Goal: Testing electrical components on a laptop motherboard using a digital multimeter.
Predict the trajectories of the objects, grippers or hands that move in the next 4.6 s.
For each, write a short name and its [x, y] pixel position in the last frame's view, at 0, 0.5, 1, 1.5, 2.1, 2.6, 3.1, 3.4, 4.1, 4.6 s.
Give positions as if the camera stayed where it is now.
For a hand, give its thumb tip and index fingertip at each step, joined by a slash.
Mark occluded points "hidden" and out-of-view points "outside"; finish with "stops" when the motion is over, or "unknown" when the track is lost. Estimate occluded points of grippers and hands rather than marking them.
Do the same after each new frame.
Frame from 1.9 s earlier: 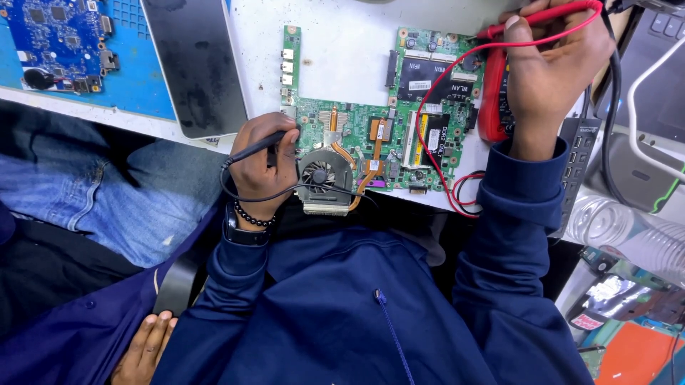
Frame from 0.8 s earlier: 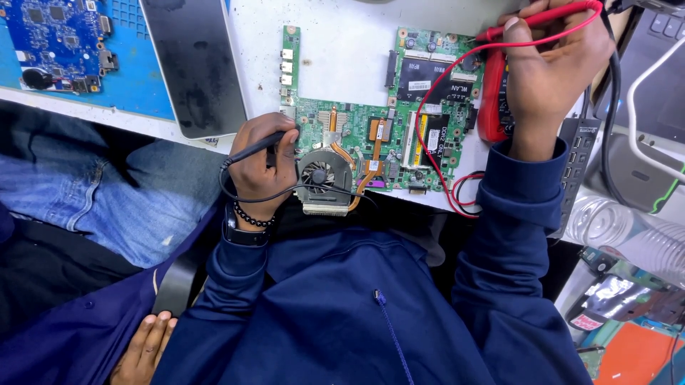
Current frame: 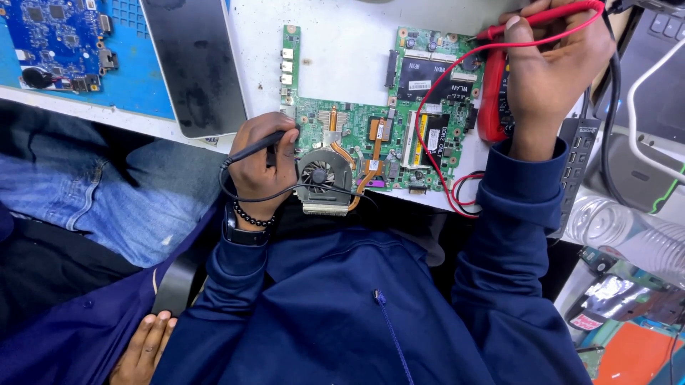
red multimeter probe: [532, 20] [531, 20] [531, 20] [531, 19] [532, 19] [551, 18] [543, 19] stops
right hand: [516, 21]/[518, 19] [517, 23]/[519, 16] [514, 19]/[517, 17] [514, 22]/[511, 21] [514, 23]/[515, 19] [536, 22]/[538, 17] [529, 22]/[527, 19] stops

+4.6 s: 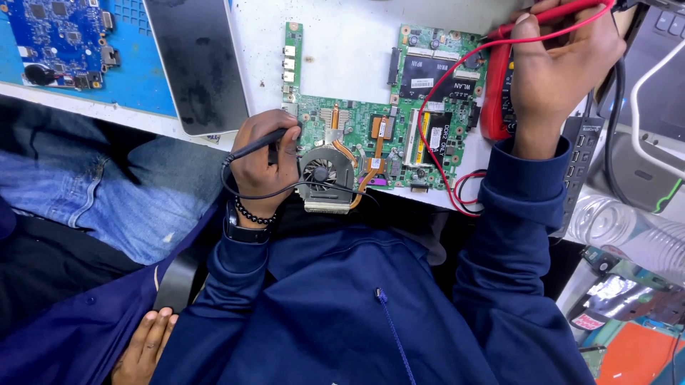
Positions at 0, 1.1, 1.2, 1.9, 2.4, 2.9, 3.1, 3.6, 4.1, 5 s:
red multimeter probe: [545, 16] [545, 16] [545, 16] [545, 16] [562, 64] [621, 233] [553, 193] [527, 137] [513, 103] [520, 78]
right hand: [530, 20]/[532, 14] [530, 19]/[535, 15] [531, 19]/[535, 13] [531, 20]/[535, 14] [573, 74]/[586, 52] outside/[663, 204] [540, 186]/[568, 184] [512, 136]/[520, 130] [499, 94]/[510, 97] [510, 70]/[527, 70]

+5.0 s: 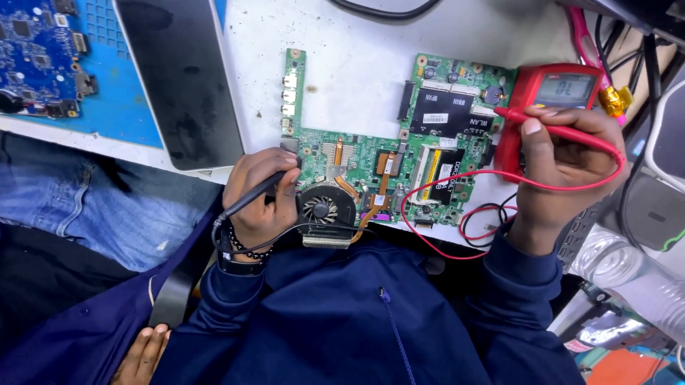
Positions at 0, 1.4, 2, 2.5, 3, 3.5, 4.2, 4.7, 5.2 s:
red multimeter probe: [546, 127] [540, 123] [539, 123] [537, 122] [537, 122] [537, 123] [537, 123] [558, 156] [546, 179]
right hand: [536, 117]/[555, 119] [525, 110]/[542, 118] [526, 112]/[541, 116] [524, 111]/[535, 115] [523, 111]/[536, 115] [524, 111]/[538, 115] [524, 112]/[539, 116] [541, 142]/[560, 151] [524, 166]/[543, 171]

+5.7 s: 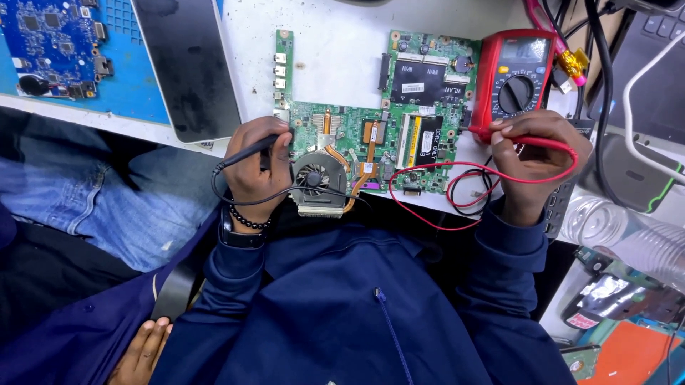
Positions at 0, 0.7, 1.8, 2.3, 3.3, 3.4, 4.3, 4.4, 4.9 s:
right hand: [500, 130]/[509, 134] [491, 133]/[497, 136] stops

